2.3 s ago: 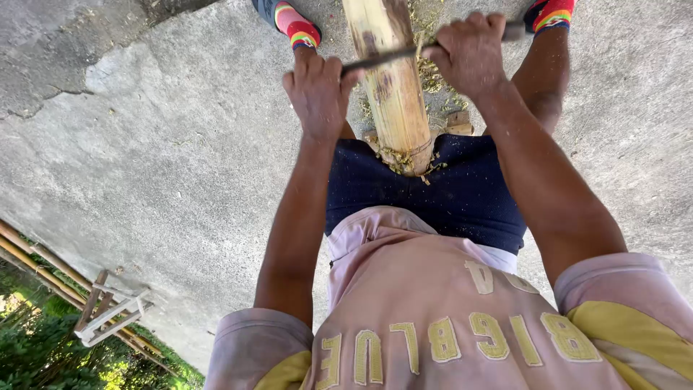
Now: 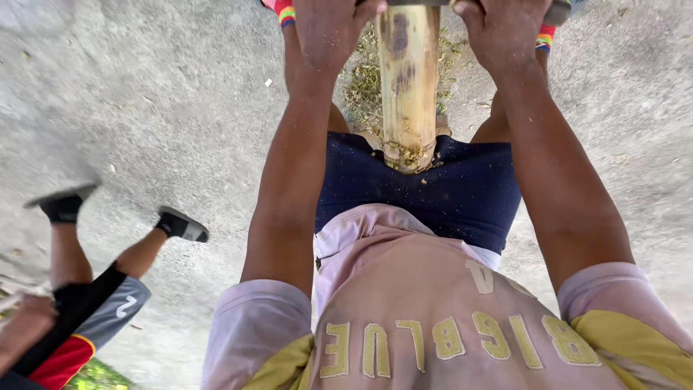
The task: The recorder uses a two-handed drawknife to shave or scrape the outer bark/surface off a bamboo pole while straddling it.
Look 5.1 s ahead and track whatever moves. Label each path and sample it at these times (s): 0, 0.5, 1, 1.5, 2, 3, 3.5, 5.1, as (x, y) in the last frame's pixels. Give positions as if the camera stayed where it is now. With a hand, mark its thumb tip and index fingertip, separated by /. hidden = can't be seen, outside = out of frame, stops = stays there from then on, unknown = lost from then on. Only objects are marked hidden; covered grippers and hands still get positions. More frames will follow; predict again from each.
long dark knife: (444, 2) (450, 159) (455, 38) (453, 121) (459, 133) (464, 74) (467, 40) (463, 69)
left hand: (389, 10)/(371, 7) (408, 164)/(390, 156) (392, 39)/(367, 19) (398, 121)/(380, 108) (403, 128)/(384, 114) unknown
right hand: (468, 13)/(479, 8) (475, 150)/(493, 154) (477, 48)/(510, 56) (473, 126)/(504, 134) (477, 134)/(509, 136) unknown

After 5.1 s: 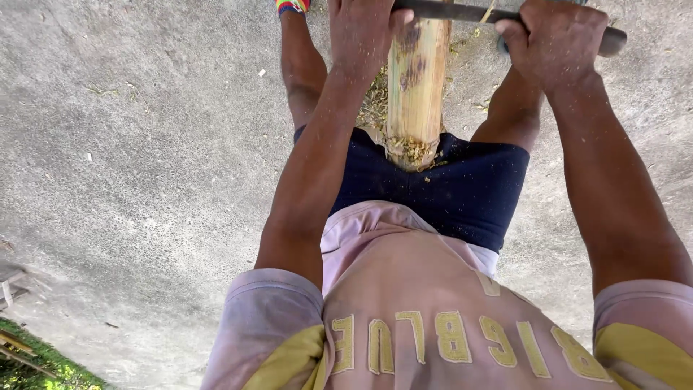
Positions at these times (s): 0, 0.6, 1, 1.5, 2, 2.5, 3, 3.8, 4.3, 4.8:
long dark knife: (476, 14) (454, 145) (461, 106) (456, 117) (458, 128) (459, 126) (458, 128) (512, 55) (492, 41) (501, 42)
thick bamboo pole: (418, 82) (418, 82) (418, 82) (418, 82) (418, 82) (418, 82) (418, 82) (420, 76) (455, 39) (456, 18)
right hand: (506, 28)/(534, 34) (471, 145)/(500, 155) (471, 126)/(498, 136) (466, 132)/(494, 142) (468, 137)/(499, 146) (465, 143)/(493, 150) (462, 134)/(491, 143) (502, 104)/(511, 111) (480, 73)/(481, 78) (464, 73)/(445, 68)

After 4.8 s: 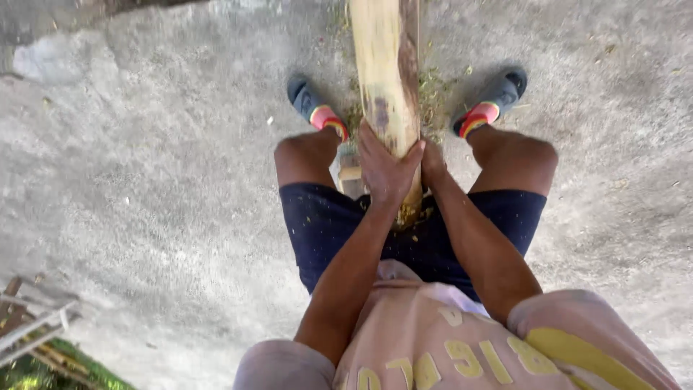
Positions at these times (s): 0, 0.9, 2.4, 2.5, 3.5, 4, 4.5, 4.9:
long dark knife: (434, 112) (441, 120) (396, 107) (396, 110) (401, 135) (400, 132) (398, 129) (406, 187)
thick bamboo pole: (390, 100) (388, 149) (388, 173) stops
left hand: (422, 143)/(356, 121) (372, 151)/(356, 136) unknown
right hand: (418, 133)/(403, 130) (434, 142)/(443, 143) (412, 116)/(441, 115) (411, 120)/(441, 120) (412, 141)/(440, 141) unknown

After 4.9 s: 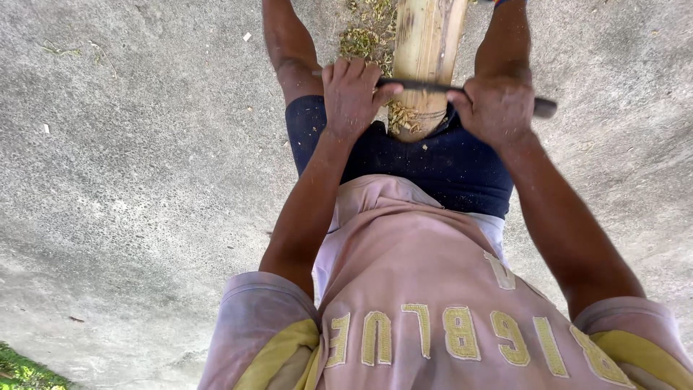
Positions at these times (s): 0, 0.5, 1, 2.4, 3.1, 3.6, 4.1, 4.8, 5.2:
long dark knife: (435, 88) (443, 33) outside (434, 108) (430, 98) outside (428, 137) (442, 12) (431, 65)
left hand: (402, 87)/(373, 81) (403, 42)/(371, 32) outside (396, 107)/(371, 95) (392, 102)/(366, 95) (389, 10)/outside (390, 136)/(366, 125) (407, 16)/(374, 1) (398, 70)/(366, 61)
right hand: (447, 94)/(476, 106) (453, 43)/(487, 52) outside (443, 113)/(474, 125) (439, 103)/(464, 110) (451, 7)/outside (437, 143)/(463, 150) (455, 21)/(480, 26) (442, 73)/(470, 82)

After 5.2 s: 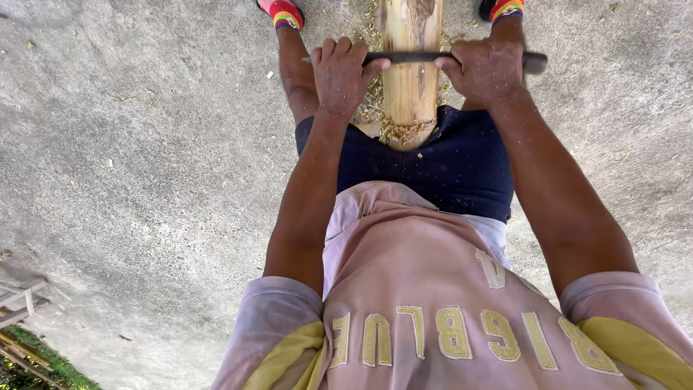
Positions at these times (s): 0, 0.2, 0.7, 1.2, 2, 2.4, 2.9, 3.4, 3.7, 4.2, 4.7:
long dark knife: (424, 56) (422, 90) (427, 51) (421, 117) (425, 57) (427, 100) (433, 55) (436, 77) (435, 102) (427, 50) (420, 0)
left hand: (391, 63)/(360, 59) (388, 97)/(362, 93) (391, 56)/(362, 52) (389, 120)/(366, 117) (389, 61)/(363, 56) (393, 104)/(369, 100) (385, 52)/(355, 47) (386, 81)/(360, 77) (391, 103)/(365, 97) (388, 52)/(358, 48) (385, 9)/outside
right hand: (436, 64)/(466, 71) (432, 95)/(457, 99) (436, 58)/(464, 68) (432, 118)/(460, 126) (435, 61)/(465, 72) (438, 108)/(466, 112) (445, 62)/(476, 72) (444, 85)/(475, 90) (448, 108)/(477, 113) (433, 59)/(459, 65) (427, 18)/(449, 10)

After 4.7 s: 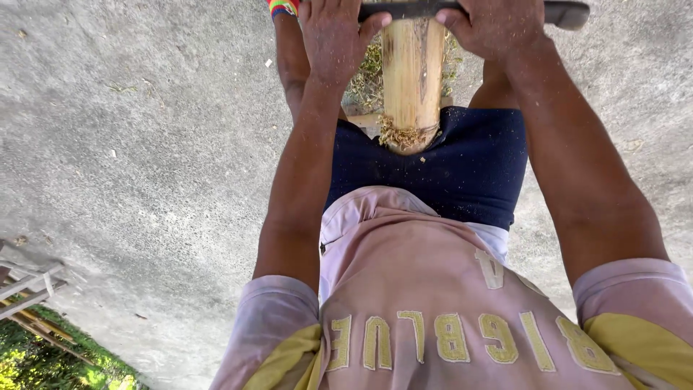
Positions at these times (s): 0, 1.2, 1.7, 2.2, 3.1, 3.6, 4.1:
long dark knife: (433, 9) outside (437, 39) (438, 111) (437, 87) (444, 53) (438, 37)
left hand: (394, 24)/outside outside (393, 49)/(358, 44) (401, 110)/(369, 105) (403, 91)/(370, 84) (401, 59)/(367, 53) (407, 34)/(370, 24)

